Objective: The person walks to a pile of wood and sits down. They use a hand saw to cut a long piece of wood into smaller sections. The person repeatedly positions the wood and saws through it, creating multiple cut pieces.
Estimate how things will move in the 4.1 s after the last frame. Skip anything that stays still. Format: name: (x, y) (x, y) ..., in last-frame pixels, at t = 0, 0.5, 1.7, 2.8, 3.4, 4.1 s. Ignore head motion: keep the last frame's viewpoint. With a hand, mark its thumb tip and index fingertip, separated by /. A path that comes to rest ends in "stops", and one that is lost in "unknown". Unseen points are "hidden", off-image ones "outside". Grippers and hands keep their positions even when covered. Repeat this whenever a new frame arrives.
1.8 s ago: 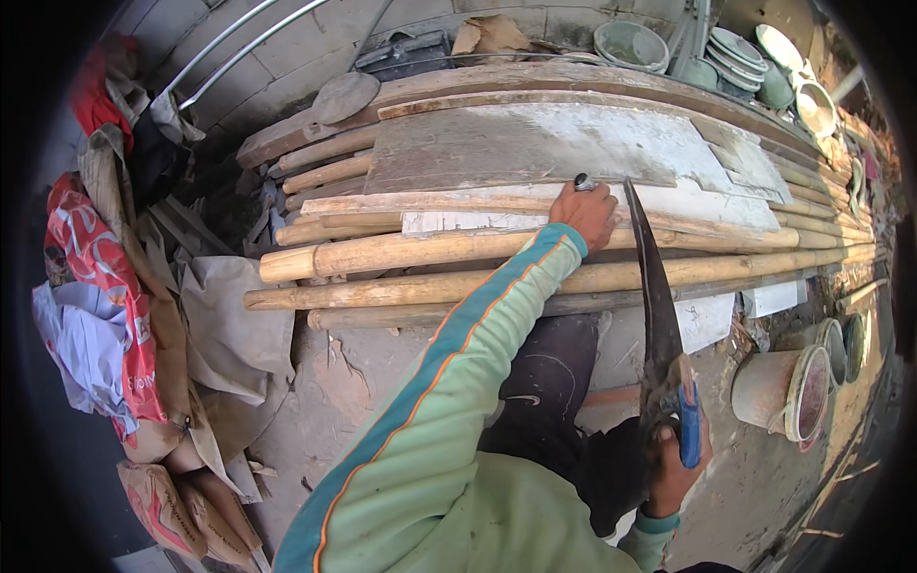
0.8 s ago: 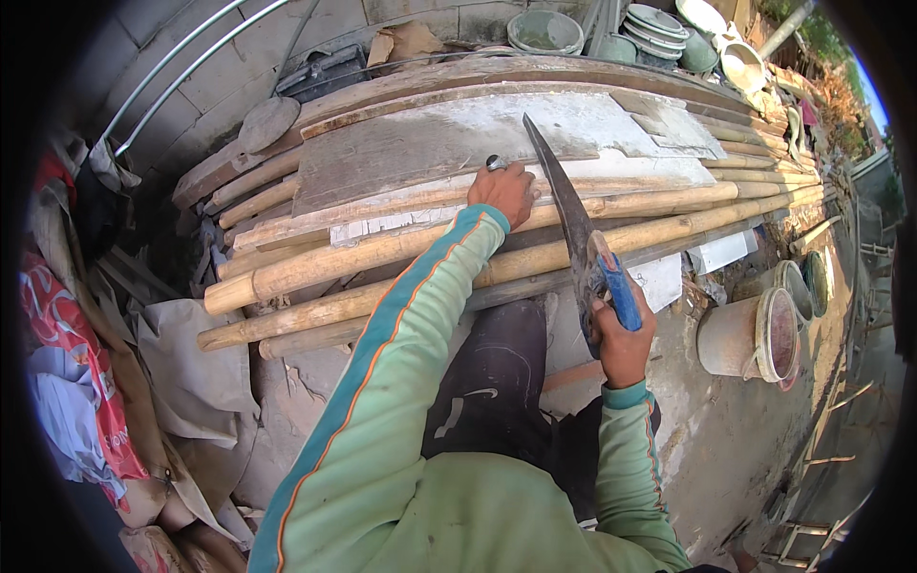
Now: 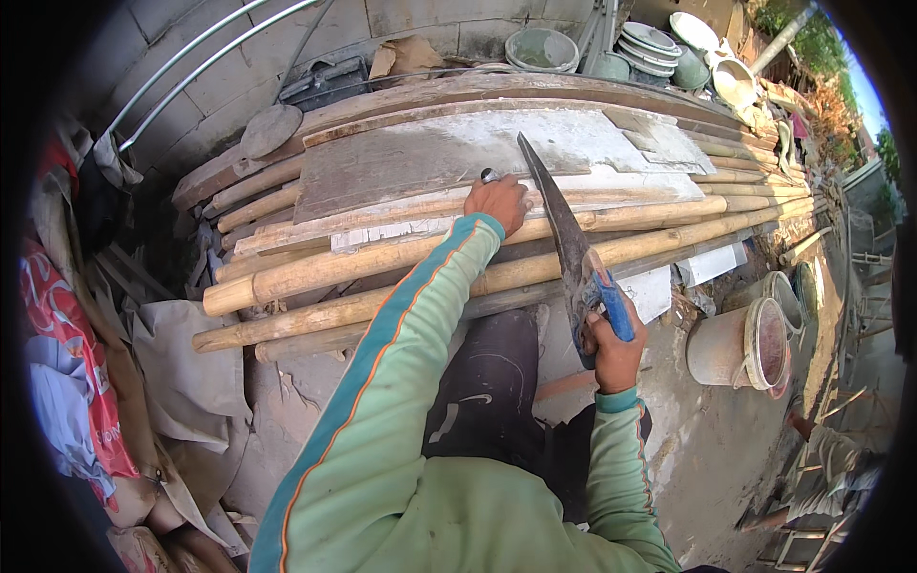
hand saw with blue handle: (575, 255) (654, 357) (602, 370) stops
long tan wooden strip: (380, 215) (387, 208) (443, 206) (680, 259) (692, 247) (658, 258)
pale wooden strip: (609, 195) (609, 195) (645, 295) (729, 292) (693, 233) (664, 202)
left hand: (527, 206)/(521, 197) (536, 198)/(530, 186) (496, 242)/(461, 213) (668, 256)/(667, 259) (675, 268)/(678, 263) (650, 301)/(665, 243)
right hand: (594, 325)/(605, 295) (600, 352)/(646, 344) (708, 343)/(729, 343) (738, 331)/(734, 313) (698, 279)/(714, 265) (679, 248)/(701, 239)

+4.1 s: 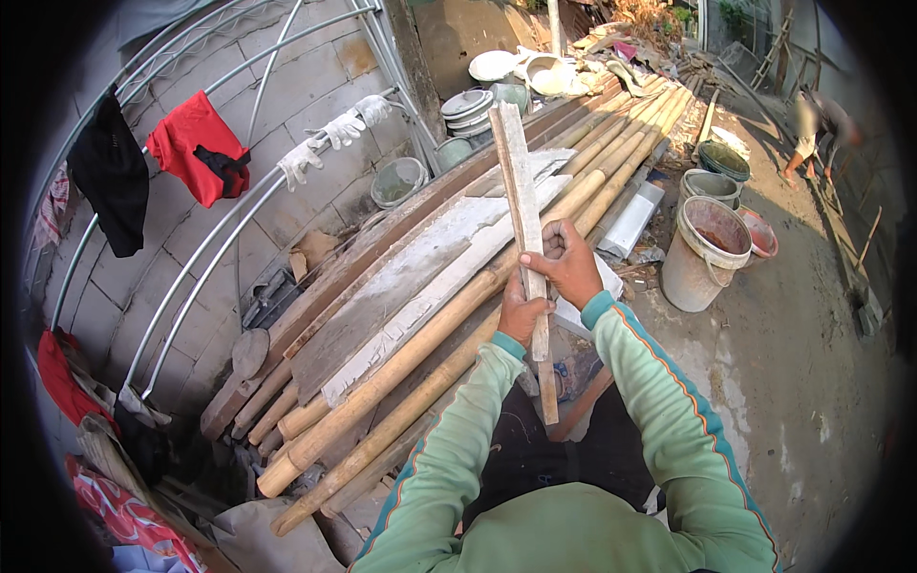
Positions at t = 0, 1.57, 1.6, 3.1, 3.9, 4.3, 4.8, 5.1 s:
hand saw with blue handle: (573, 375) (573, 375) (573, 375) (586, 367) (620, 344) (566, 323) (527, 346) (501, 317)
long tan wooden strip: (526, 272) (496, 228) (487, 234) (405, 330) (404, 342) (403, 343) (410, 344) (411, 338)
pale wooden strip: (527, 229) (508, 217) (498, 224) (391, 334) (385, 351) (380, 356) (385, 355) (386, 348)
left hand: (547, 301)/(532, 258) (526, 320)/(499, 287) (516, 320)/(481, 286) (402, 343)/(379, 339) (412, 339)/(394, 334) stops
right hand: (523, 256)/(540, 235) (530, 287)/(541, 252) (530, 287)/(541, 251) (541, 406)/(543, 381) (617, 328)/(634, 319) (611, 381)/(621, 354) (576, 385)/(574, 355) (540, 338)/(532, 314)

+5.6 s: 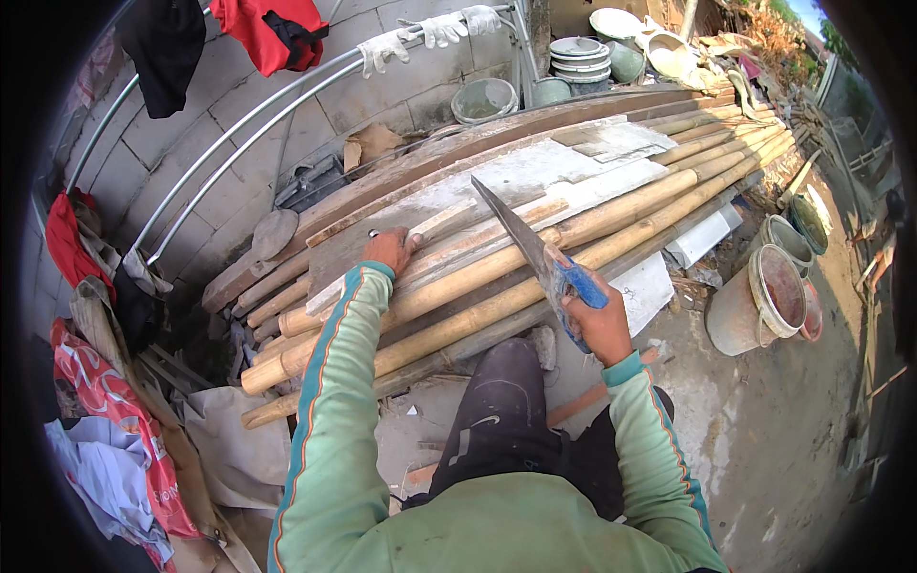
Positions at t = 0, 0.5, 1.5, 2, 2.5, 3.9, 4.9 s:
hand saw with blue handle: (545, 266) (547, 270) (535, 269) (532, 267) (539, 296) (569, 310) (558, 290)
pale wooden strip: (397, 246) (376, 229) stops
left hand: (420, 239)/(407, 232) (489, 249)/(484, 234) (510, 231)/(489, 235) (507, 232)/(491, 233) (506, 233)/(488, 234) (502, 241)/(493, 233) (511, 243)/(503, 235)
right hand: (567, 303)/(568, 274) (574, 315)/(577, 286) (546, 325)/(560, 294) (541, 315)/(552, 287) (553, 358)/(567, 323) (582, 370)/(595, 338) (576, 342)/(584, 317)

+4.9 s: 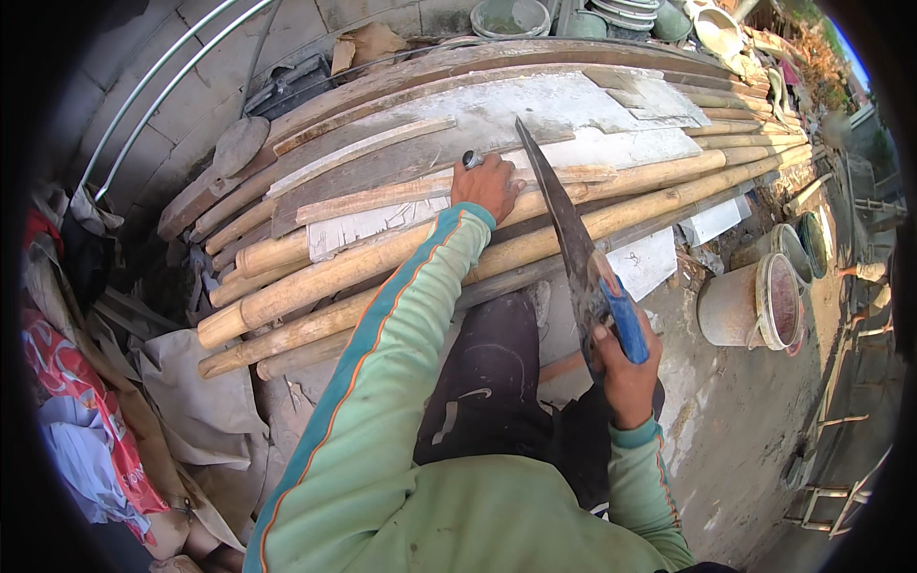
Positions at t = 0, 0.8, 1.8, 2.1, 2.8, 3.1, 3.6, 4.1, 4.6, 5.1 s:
hand saw with blue handle: (580, 261) (561, 272) (532, 212) (559, 232) (604, 309) (582, 273) (608, 323) (602, 289) (578, 235) (563, 227)
long tan wooden strip: (444, 185) (449, 183) (429, 185) (440, 185) (430, 188) (423, 189) stops
left hand: (519, 185)/(509, 173) (500, 180)/(491, 168) (475, 173)/(464, 163) (507, 184)/(497, 170) (509, 183)/(499, 171) (506, 184)/(497, 173) (507, 182)/(497, 170) (513, 188)/(503, 175) (514, 184)/(506, 174) (504, 180)/(496, 170)
right hand: (596, 330)/(605, 299) (592, 350)/(609, 309) (566, 285)/(580, 254) (586, 291)/(591, 268) (628, 376)/(636, 343) (606, 339)/(613, 313) (632, 387)/(643, 354) (626, 357)/(633, 324) (597, 296)/(603, 277) (591, 288)/(597, 274)

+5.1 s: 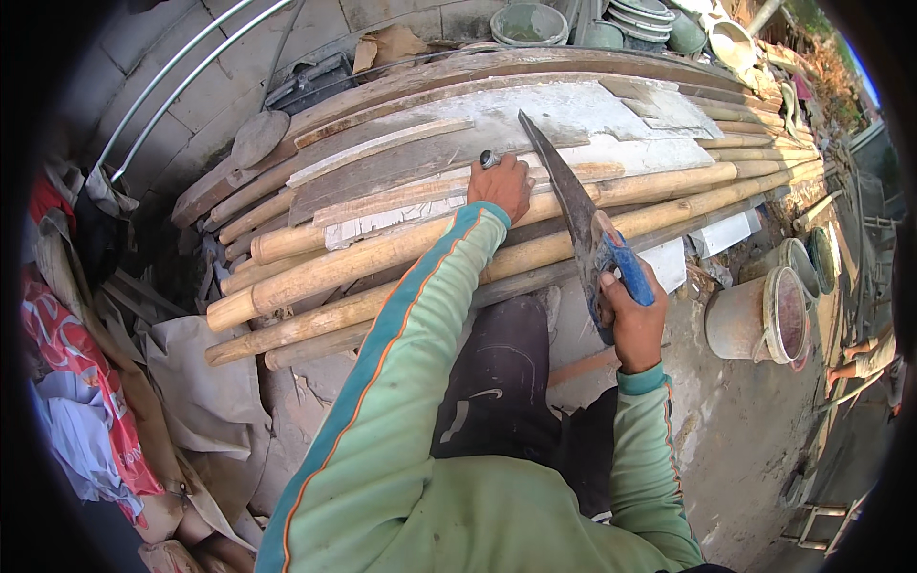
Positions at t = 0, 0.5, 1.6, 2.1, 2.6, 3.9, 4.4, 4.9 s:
hand saw with blue handle: (583, 229) (597, 262) (593, 268) hidden (827, 375) (631, 488) stops
long tan wooden strip: (449, 188) (446, 183) (450, 179) (470, 172) (480, 154) (395, 158) (395, 162) (405, 163)
pale wooden strip: (377, 145) (377, 145) (377, 145) (377, 145) (377, 145) (393, 148) (400, 150) (410, 151)
short wooden offcut: hidden hidden hidden hidden (566, 397) (566, 397) (566, 397) (646, 430)
grey-brown wooden strip: hidden hidden hidden hidden hidden hidden (537, 412) (581, 395)
left hand: (528, 180)/(521, 170) (529, 186)/(524, 176) (530, 179)/(526, 168) (563, 172)/(552, 152) (653, 149)/(638, 153) (421, 165)/(417, 132) (418, 160)/(402, 129) (424, 165)/(407, 133)
right hand: (608, 288)/(614, 275) (620, 332)/(627, 312) (611, 335)/(617, 310) outside/(780, 552) (770, 458)/(803, 426) (560, 521)/(570, 516) (554, 440)/(579, 413) (625, 457)/(647, 439)

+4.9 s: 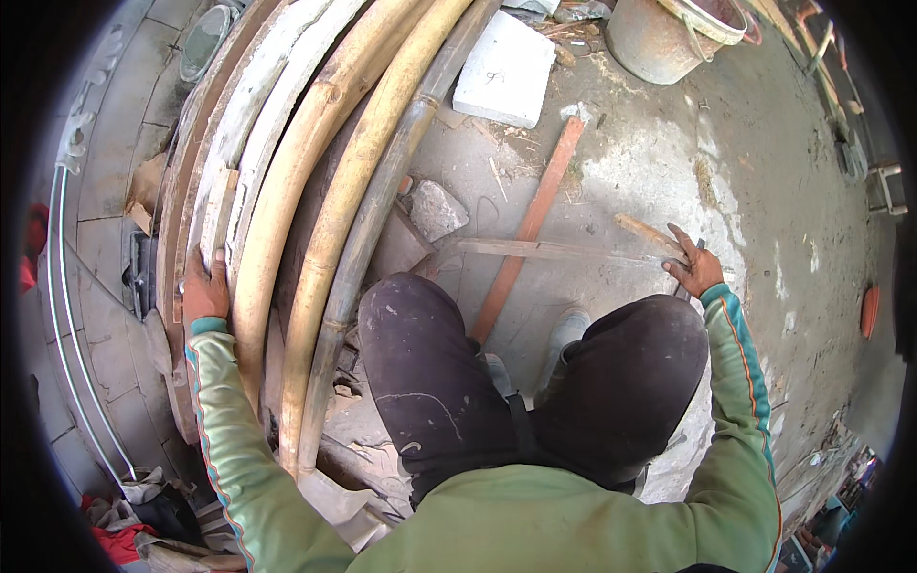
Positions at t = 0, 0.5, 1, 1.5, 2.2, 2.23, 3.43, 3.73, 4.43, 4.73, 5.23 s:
long tan wooden strip: (212, 265) (221, 291) (218, 283) (221, 276) (200, 282) (195, 280) (239, 277) (241, 276) (239, 288) (239, 288) (250, 284)
pale wooden strip: (201, 258) (202, 293) (195, 295) (198, 287) (177, 295) (171, 295) (197, 298) (202, 301) (199, 312) (198, 310) (207, 304)
short wooden offcut: (652, 236) (685, 283) (685, 283) (685, 283) (685, 283) (685, 283) hidden hidden hidden hidden hidden
grey-brown wooden strip: (559, 252) (693, 142) outside (532, 126) (435, 25) (425, 24) (249, 244) (250, 233) (251, 247) (250, 250) (248, 264)
left hand: (218, 251)/(194, 245) (230, 248)/(210, 244) (236, 241)/(217, 240) (237, 234)/(218, 235) (221, 244)/(196, 239) (215, 245)/(188, 239) (275, 219)/(249, 188) (282, 224)/(253, 196) (276, 245)/(242, 225) stops
right hand: (662, 271)/(670, 233) (781, 224)/(785, 223) (663, 133)/(639, 134) (527, 168)/(528, 170) (510, 183)/(525, 165) (507, 182)/(522, 160) (353, 115)/(335, 97) (353, 108)/(338, 88) (356, 105)/(343, 85) (357, 110)/(337, 90) (329, 154)/(309, 133)

